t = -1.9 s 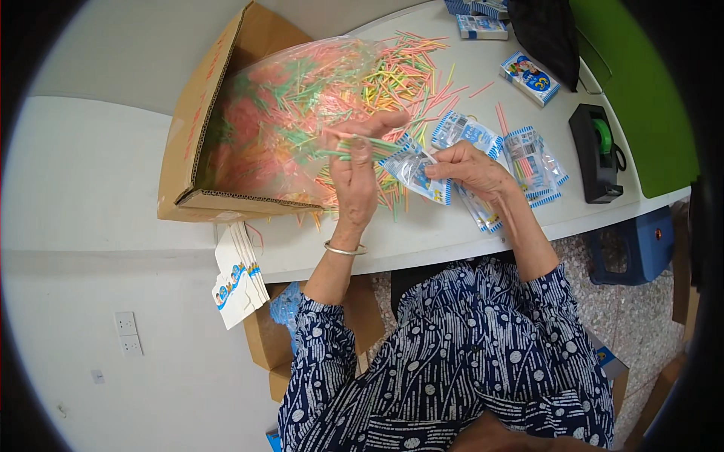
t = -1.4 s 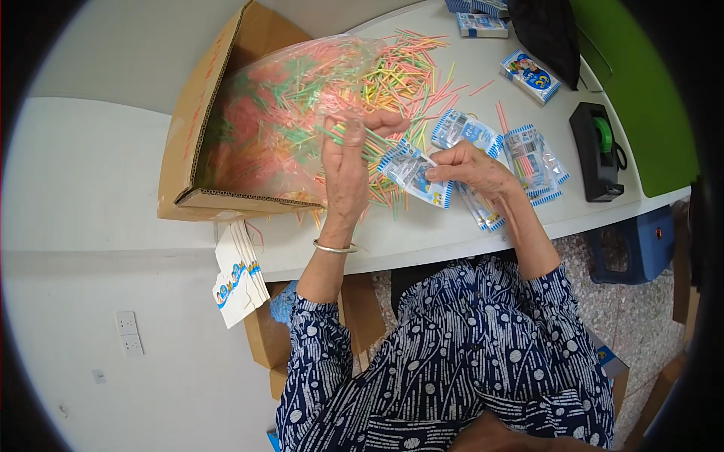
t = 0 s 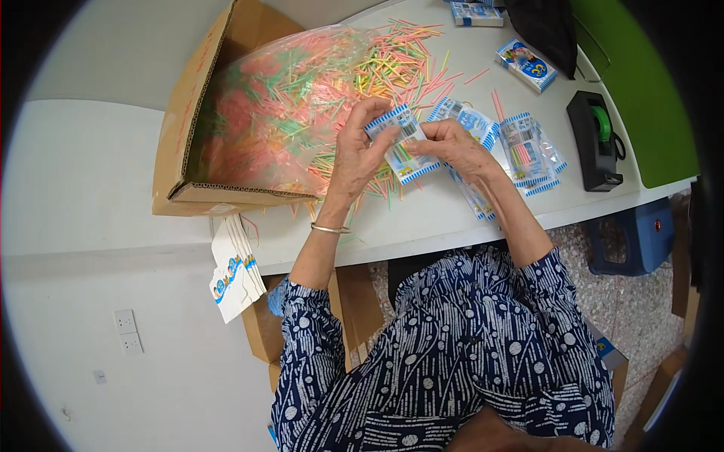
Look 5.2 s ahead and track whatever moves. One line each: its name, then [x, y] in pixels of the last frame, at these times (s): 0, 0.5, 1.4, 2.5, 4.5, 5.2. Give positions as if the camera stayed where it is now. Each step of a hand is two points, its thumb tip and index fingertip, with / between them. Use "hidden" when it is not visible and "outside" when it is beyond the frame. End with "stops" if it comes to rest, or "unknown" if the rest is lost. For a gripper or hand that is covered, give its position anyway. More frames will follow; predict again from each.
blue-and-white plastic packet: [403, 144] [417, 147] [467, 187] stops
blue-and-white plastic packet: [465, 120] [465, 120] [434, 106] [419, 122] [418, 94] [412, 114]
bunch of colorful thin sticks: [403, 154] [418, 158] [466, 190] stops
bunch of colorful thin sticks: hidden hidden hidden hidden [386, 126] [336, 109]
left hand: [395, 128]/[385, 101] [412, 131]/[402, 104] [423, 100]/[417, 97] [398, 126]/[386, 119] [395, 105]/[389, 102] [344, 98]/[350, 100]
right hand: [409, 147]/[402, 147] [425, 156]/[431, 160] [452, 112]/[453, 98] [435, 120]/[450, 125] [418, 99]/[409, 92] [423, 112]/[422, 119]

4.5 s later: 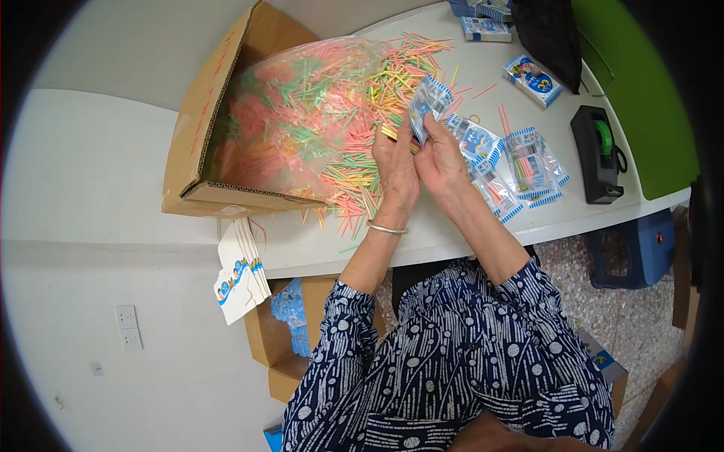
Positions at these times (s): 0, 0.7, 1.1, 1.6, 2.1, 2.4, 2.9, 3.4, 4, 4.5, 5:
blue-and-white plastic packet: [429, 107] [423, 126] [423, 154] [428, 163] [434, 145] [442, 134] [439, 138] [424, 153] [430, 154] stops
bunch of colorful thin sticks: [397, 137] [349, 118] [354, 112] [393, 128] [438, 152] [445, 140] [442, 145] [428, 159] [431, 160] [430, 158] [434, 167]
left hand: [406, 117]/[401, 114] [358, 108]/[363, 110] [346, 88]/[379, 95] [395, 115]/[418, 119] [371, 129]/[381, 127] [396, 162]/[386, 157] [372, 128]/[373, 132] [366, 87]/[370, 92] [411, 119]/[411, 117] [415, 118]/[415, 108] [435, 143]/[429, 123]
right hand: [429, 112]/[420, 105] [433, 125]/[432, 132] [434, 150]/[439, 164] [436, 158]/[444, 172] [449, 146]/[444, 150] [458, 135]/[450, 136] [454, 139]/[449, 144] [442, 151]/[437, 151] [442, 150]/[437, 155] [441, 148]/[437, 155] [443, 161]/[441, 165]

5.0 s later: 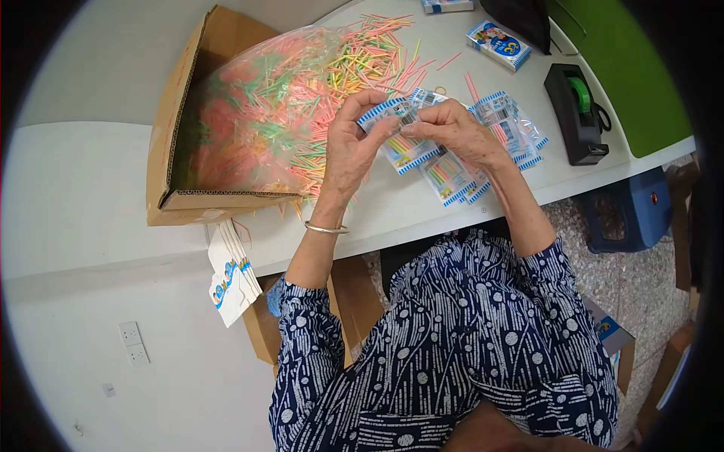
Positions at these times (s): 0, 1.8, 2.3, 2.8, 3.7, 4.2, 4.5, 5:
blue-and-white plastic packet: [399, 133] [425, 181] stops
blue-and-white plastic packet: hidden [420, 96] [425, 96] [411, 122] [400, 122] [403, 123] [399, 125] [398, 127]
bunch of colorful thin sticks: [402, 144] [436, 183] stops
left hand: [396, 119]/[388, 100] [401, 93]/[402, 85] [402, 102]/[399, 100] [387, 109]/[390, 104] [356, 211]/[323, 207] [358, 201]/[329, 182] [352, 195]/[333, 163] [337, 165]/[334, 148]
right hand: [409, 136]/[408, 141] [432, 94]/[437, 90] [449, 80]/[451, 75] [417, 114]/[421, 114] [413, 117]/[423, 122] [416, 119]/[424, 123] [410, 122]/[421, 129] [409, 123]/[426, 132]

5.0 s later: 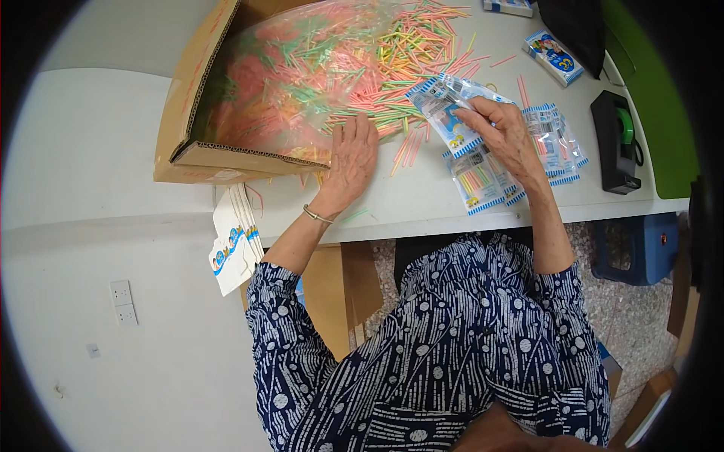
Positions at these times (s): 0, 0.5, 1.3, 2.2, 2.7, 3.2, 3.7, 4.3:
blue-and-white plastic packet: [447, 115] [445, 77] [424, 69] [431, 87] [428, 120] [431, 130] [432, 141] [435, 139]
bunch of colorful thin sticks: hidden [354, 87] [392, 104] [360, 87] [351, 72] [372, 87] [374, 92] [383, 102]
left hand: [370, 143]/[369, 125] [362, 97]/[360, 91] [392, 80]/[400, 79] [376, 80]/[377, 84] [339, 50]/[374, 52] [366, 62]/[401, 62] [372, 70]/[404, 67] [379, 85]/[397, 77]
right hand: [461, 114]/[475, 127] [453, 81]/[444, 89] [431, 72]/[421, 68] [443, 87]/[439, 99] [440, 118]/[441, 130] [445, 129]/[437, 136] [447, 137]/[439, 143] [451, 138]/[441, 144]

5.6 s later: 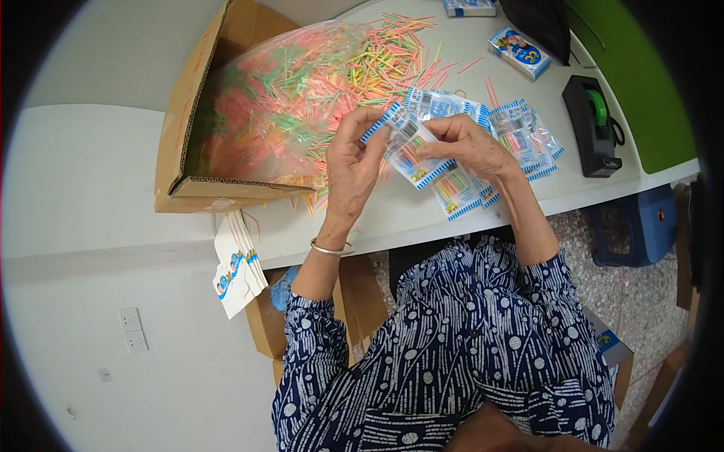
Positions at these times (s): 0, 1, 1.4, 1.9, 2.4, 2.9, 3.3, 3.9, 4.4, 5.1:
blue-and-white plastic packet: [408, 146] [439, 189] stops
blue-and-white plastic packet: [443, 107] [435, 107] [415, 111] [399, 152] [412, 128] [409, 130] [408, 131] [408, 132] [412, 91] [393, 84]
bunch of colorful thin sticks: [411, 155] [439, 192] stops
bunch of colorful thin sticks: hidden hidden hidden hidden hidden hidden hidden hidden [330, 94] [357, 112]
left hand: [389, 132]/[383, 112] [412, 141]/[396, 116] [399, 109]/[399, 101] [374, 137]/[379, 128] [359, 215]/[337, 177] [349, 207]/[346, 191] [354, 180]/[349, 155] [344, 150]/[343, 140] [340, 107]/[338, 105] [368, 99]/[359, 90]
right hand: [418, 147]/[407, 145] [451, 103]/[455, 93] [428, 114]/[429, 101] [410, 143]/[432, 141] [433, 128]/[441, 133] [427, 127]/[441, 134] [426, 129]/[443, 136] [425, 130]/[442, 139] [417, 99]/[411, 102] [389, 89]/[379, 84]

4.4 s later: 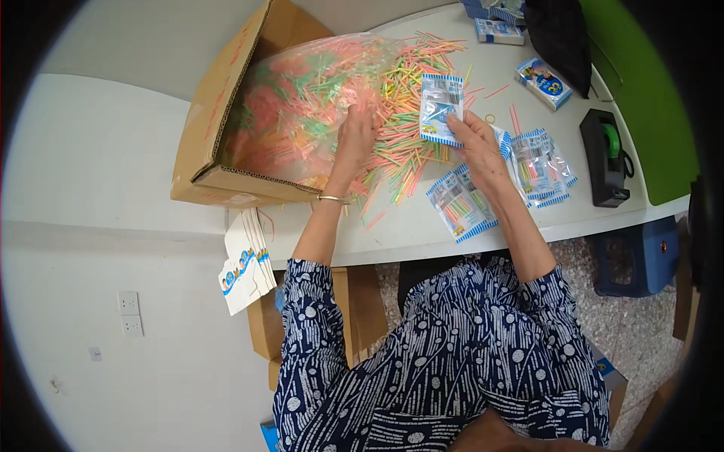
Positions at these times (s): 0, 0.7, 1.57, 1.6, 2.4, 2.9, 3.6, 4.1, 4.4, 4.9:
blue-and-white plastic packet: [441, 110] [422, 101] [416, 96] [414, 104] [429, 149] [428, 150] [426, 152] [430, 149] [435, 153] [442, 168]
bunch of colorful thin sticks: [360, 104] [386, 125] [355, 116] [353, 115] [385, 110] [429, 156] [429, 158] [431, 157] [436, 160] [441, 178]
left hand: [369, 118]/[367, 116] [398, 113]/[390, 103] [346, 97]/[366, 96] [344, 96]/[365, 95] [385, 91]/[414, 99] [412, 120]/[417, 107] [414, 116]/[417, 103] [430, 137]/[419, 118] [432, 144]/[421, 122] [439, 159]/[430, 129]
right hand: [446, 118]/[439, 121] [418, 106]/[409, 100] [429, 99]/[422, 96] [429, 104]/[422, 102] [443, 154]/[444, 161] [442, 149]/[432, 150] [441, 149]/[429, 149] [440, 154]/[433, 154] [443, 160]/[437, 165] [445, 171]/[446, 183]

